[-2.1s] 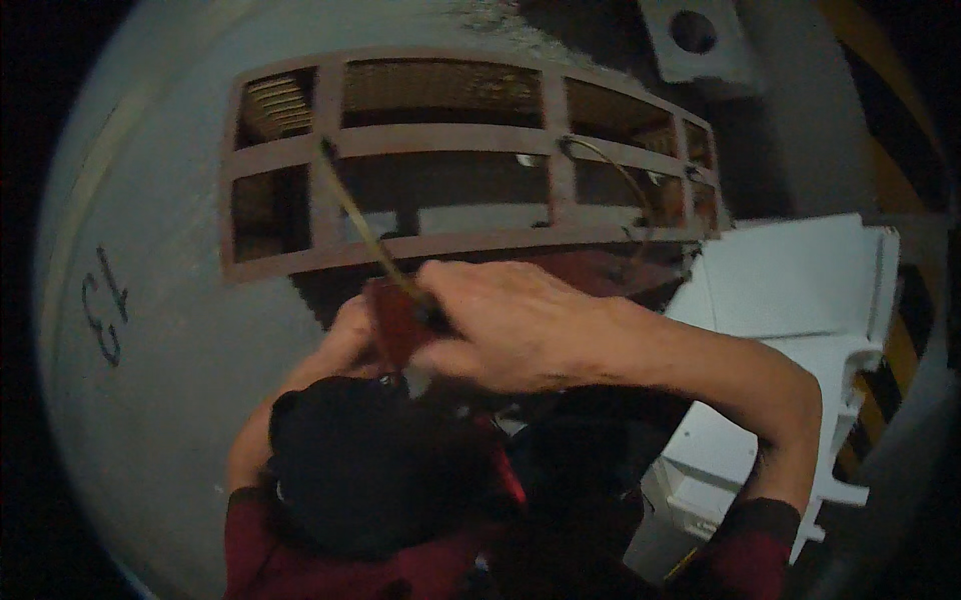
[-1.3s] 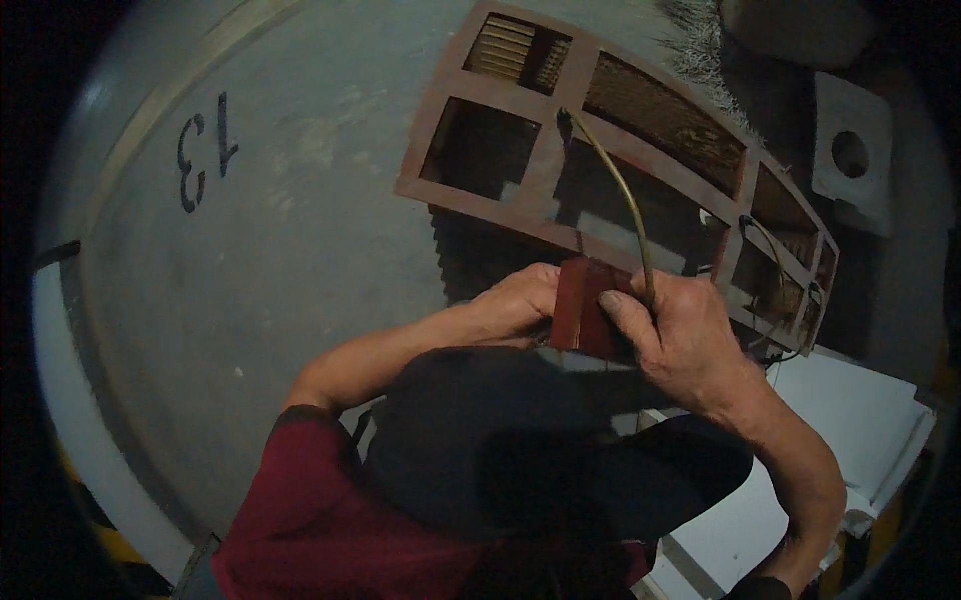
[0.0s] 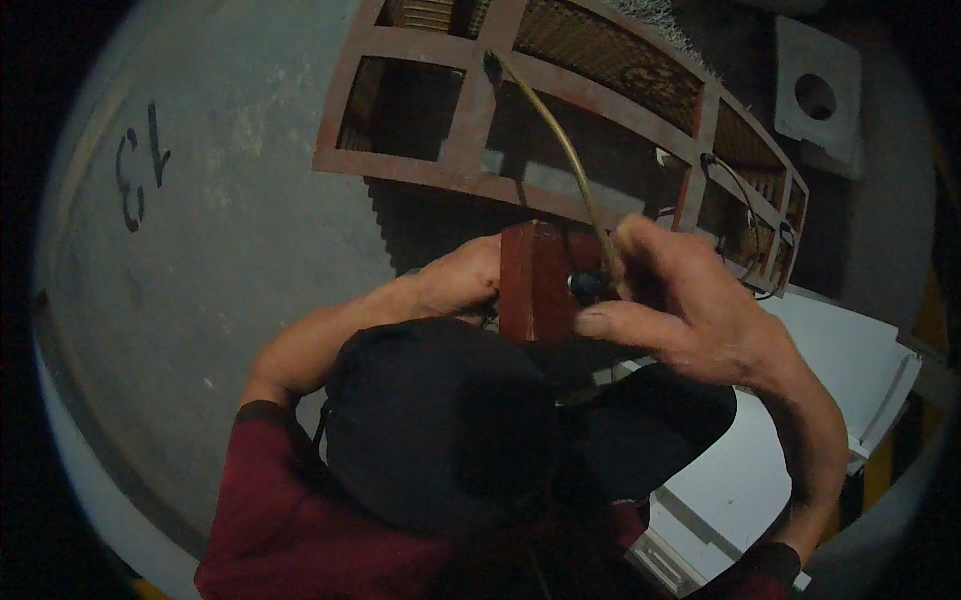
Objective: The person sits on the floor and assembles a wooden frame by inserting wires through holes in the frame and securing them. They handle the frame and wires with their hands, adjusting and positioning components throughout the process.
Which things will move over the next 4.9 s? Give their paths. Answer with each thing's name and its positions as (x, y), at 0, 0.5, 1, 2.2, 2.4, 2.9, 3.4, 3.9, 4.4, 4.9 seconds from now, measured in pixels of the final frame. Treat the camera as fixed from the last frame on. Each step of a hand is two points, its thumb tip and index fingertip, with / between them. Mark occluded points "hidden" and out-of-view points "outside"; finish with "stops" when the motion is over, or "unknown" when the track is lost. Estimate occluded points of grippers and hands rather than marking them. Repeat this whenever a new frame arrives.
long red-brown wooden channel base: (578, 285) (557, 274) (552, 278) (538, 282) (531, 271) (534, 236) (535, 239) (534, 244) (534, 253) (525, 243)
yellowish sheathed cable with black end fitting: (568, 147) (542, 155) (552, 150) (540, 153) (570, 145) (547, 123) (556, 127) (542, 137) (508, 158) (540, 141)
left hand: (547, 274)/(570, 256) (542, 263)/(562, 239) (529, 255)/(549, 237) (529, 262)/(554, 239) (517, 258)/(541, 213) (516, 238)/(545, 202) (529, 249)/(533, 202) (526, 238)/(538, 211) (522, 246)/(536, 220) (507, 239)/(520, 199)
right hand: (587, 293)/(601, 276) (576, 275)/(588, 248) (569, 259)/(578, 247) (547, 264)/(571, 261) (559, 243)/(584, 257) (568, 239)/(579, 201) (555, 229)/(590, 227) (574, 252)/(586, 207) (553, 255)/(561, 215) (557, 244)/(567, 218)

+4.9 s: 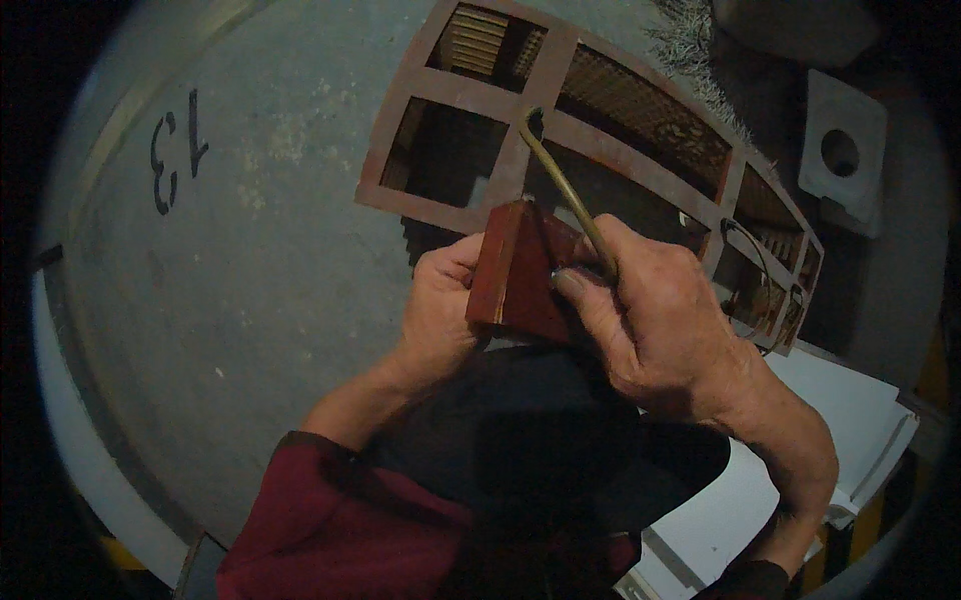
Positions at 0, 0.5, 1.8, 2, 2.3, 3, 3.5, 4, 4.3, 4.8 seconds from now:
long red-brown wooden channel base: (541, 282) (530, 280) (577, 298) (532, 285) (538, 284) (558, 292) (605, 306) (551, 314) (583, 322) (579, 327)
yellowish sheathed cable with black end fitting: (565, 187) (534, 171) (551, 181) (552, 184) (562, 182) (604, 166) (675, 226) (720, 131) (847, 29) (747, 19)
left hand: (524, 277)/(541, 240) (525, 262)/(552, 246) (522, 259)/(550, 256) (529, 270)/(555, 256) (525, 287)/(544, 258) (535, 284)/(553, 256) (516, 292)/(538, 273) (509, 305)/(531, 283) (494, 300)/(514, 278) (468, 308)/(478, 298)
right hand: (571, 287)/(582, 264) (566, 287)/(588, 262) (599, 300)/(609, 267) (555, 286)/(573, 271) (563, 293)/(575, 268) (599, 294)/(605, 269) (835, 128)/(826, 104) (575, 266)/(560, 269) (907, 148)/(899, 160) (768, 164)/(759, 181)

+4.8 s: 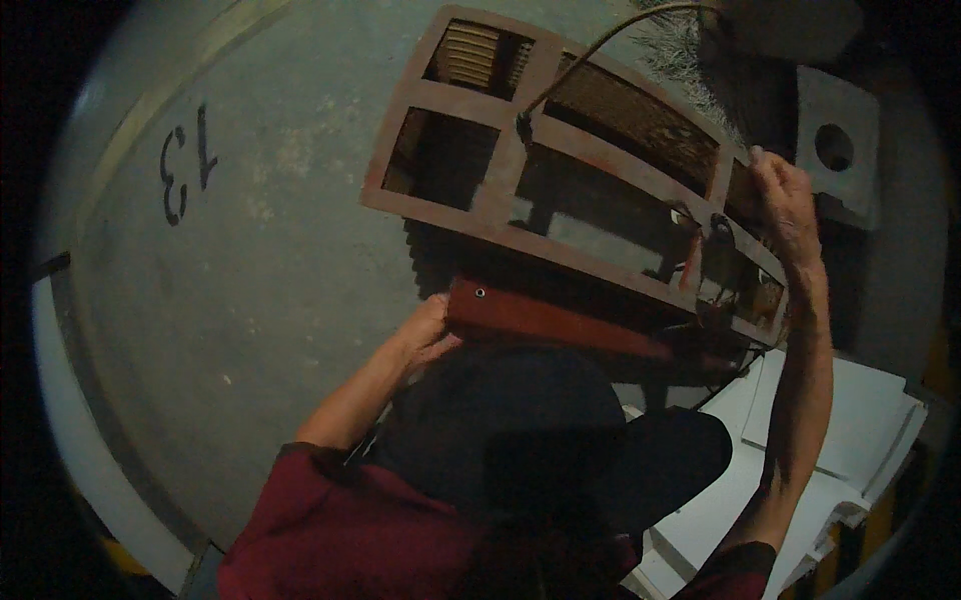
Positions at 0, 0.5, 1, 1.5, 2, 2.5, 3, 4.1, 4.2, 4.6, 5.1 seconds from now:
long red-brown wooden channel base: (578, 327) (585, 332) (575, 326) (593, 327) (637, 347) (663, 252) (691, 220) (684, 262) (708, 224) (683, 210) (653, 242)
yellowish sheathed cable with black end fitting: (713, 15) (721, 127) (702, 155) stops
yellowish sheathed cable with black end fitting: (736, 267) (736, 267) (736, 267) (736, 267) (731, 340) (702, 328) (746, 324) hidden hidden hidden hidden
left hand: (470, 311)/(479, 302) (434, 298)/(438, 299) (515, 313)/(517, 311) (517, 302)/(548, 284) (520, 288)/(563, 261) (608, 281)/(636, 274) (620, 279)/(641, 245) (629, 329)/(647, 316) (681, 337)/(697, 326) (673, 317)/(683, 312) (668, 325)/(680, 320)
right hand: (751, 156)/(744, 174) (726, 287)/(726, 293) (643, 347)/(645, 322) (643, 344)/(645, 323) (704, 381)/(710, 344) (721, 292)/(703, 259) (758, 287)/(743, 247) (750, 349)/(744, 364) (761, 358)/(750, 371) (748, 348)/(739, 362) (733, 363)/(732, 373)

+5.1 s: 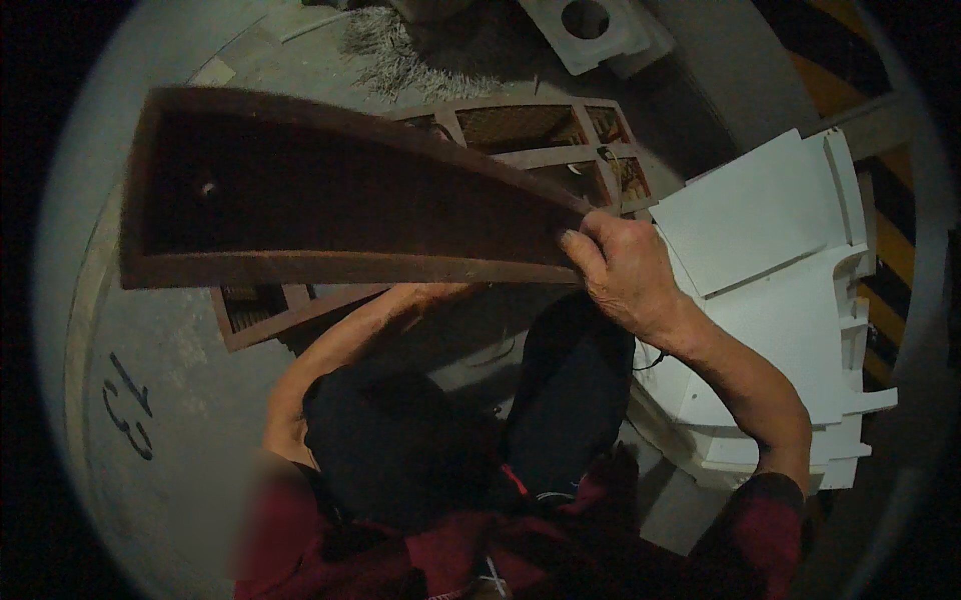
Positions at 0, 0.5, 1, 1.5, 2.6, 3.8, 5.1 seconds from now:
long red-brown wooden channel base: (435, 213) (456, 308) (464, 338) (466, 337) (473, 340) (470, 356) (473, 349)
yellowish sheathed cable with black end fitting: hidden (505, 190) (508, 199) (510, 206) (511, 212) (518, 217) (517, 223)
left hand: (504, 261)/(516, 250) (526, 280)/(538, 268) (554, 305)/(560, 280) (552, 305)/(554, 278) (552, 304)/(556, 282) (546, 294)/(552, 287) (551, 294)/(546, 288)
right hand: (567, 242)/(585, 252) (579, 285)/(583, 281) (576, 302)/(584, 307) (575, 319)/(581, 302) (573, 319)/(583, 304) (574, 331)/(575, 323) (572, 310)/(570, 326)

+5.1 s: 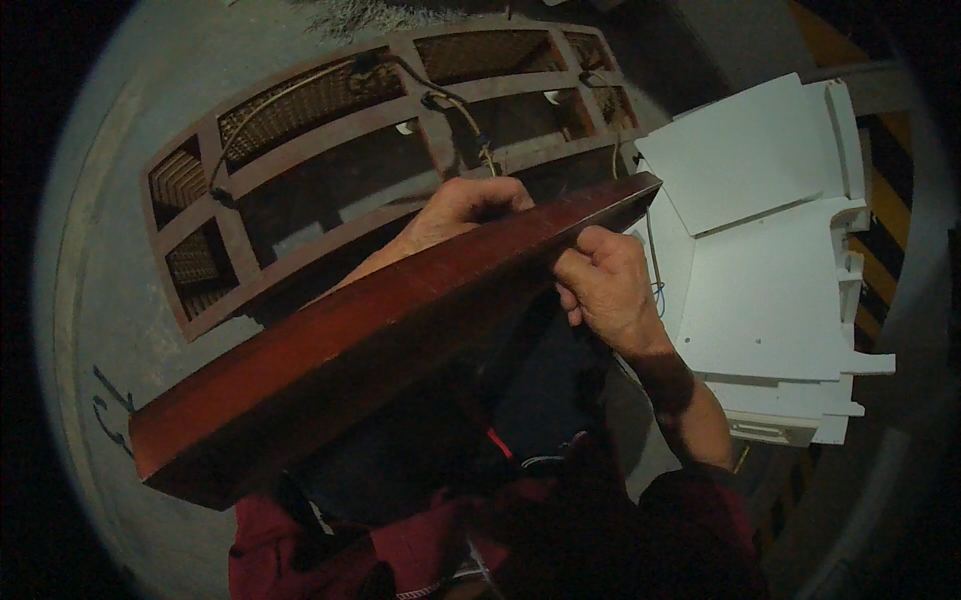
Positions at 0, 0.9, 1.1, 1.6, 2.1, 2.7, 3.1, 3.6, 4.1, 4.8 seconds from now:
long red-brown wooden channel base: (443, 307) (487, 278) (483, 275) (468, 268) (446, 293) (454, 291) (457, 294) (470, 293) stops
yellowish sheathed cable with black end fitting: (488, 157) (626, 298) (623, 312) (598, 284) (603, 289) (498, 166) (490, 164) (506, 159) (479, 145) (495, 155)
left hand: (531, 239)/(524, 231) (516, 232)/(515, 225) (507, 228)/(505, 220) (500, 222)/(500, 216) (530, 241)/(536, 227) (526, 252)/(537, 232) (522, 241)/(531, 227) (540, 242)/(542, 230) (545, 225)/(530, 233) (532, 240)/(542, 237)
right hand: (556, 256)/(555, 274) (701, 361)/(705, 358) (707, 386)/(710, 386) (774, 365)/(775, 384) (746, 309)/(752, 323) (560, 254)/(578, 259) (559, 261)/(570, 269) (569, 263)/(569, 265) stops

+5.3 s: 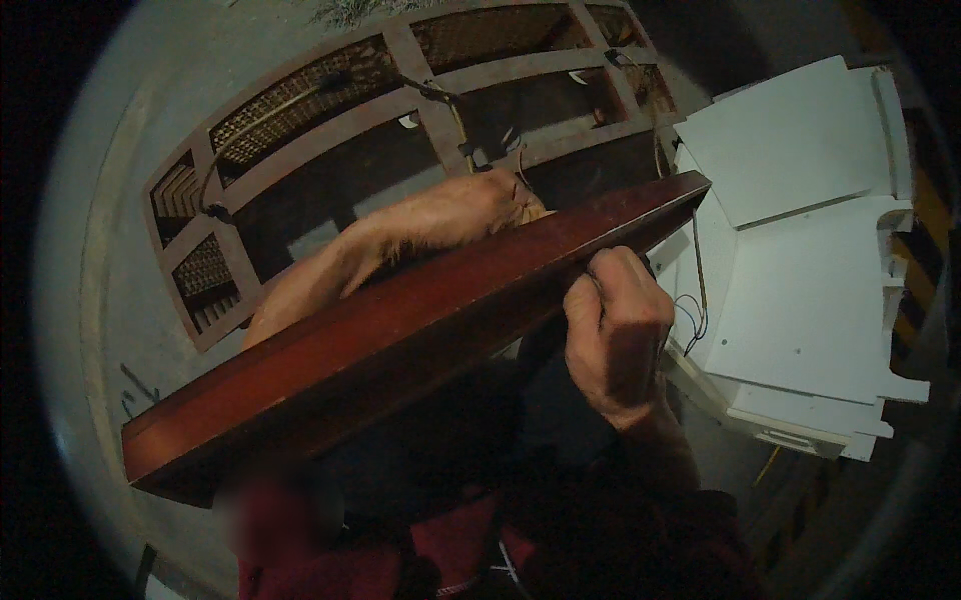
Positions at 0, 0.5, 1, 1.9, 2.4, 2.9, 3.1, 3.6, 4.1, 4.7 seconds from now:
long red-brown wooden channel base: (451, 307) (451, 307) (456, 312) (462, 313) (493, 354) (489, 351) (478, 353) (521, 355) (532, 360) (534, 360)
yellowish sheathed cable with black end fitting: (468, 150) (474, 161) (471, 163) (628, 310) (634, 325) (630, 358) (632, 357) (626, 363) (633, 377) (647, 391)
left hand: (539, 231)/(532, 222) (552, 235)/(552, 219) (546, 251)/(562, 235) (556, 276)/(570, 245) (559, 283)/(569, 252) (555, 291)/(572, 264) (549, 293)/(567, 267) (566, 269)/(568, 251) (577, 269)/(593, 247) (610, 263)/(606, 247)
right hand: (591, 272)/(587, 272) (589, 259)/(590, 261) (585, 267)/(593, 260) (687, 377)/(692, 375) (694, 412)/(695, 414) (785, 290)/(782, 280) (648, 276)/(620, 180) (603, 249)/(620, 252) (608, 260)/(626, 242) (607, 257)/(634, 234)

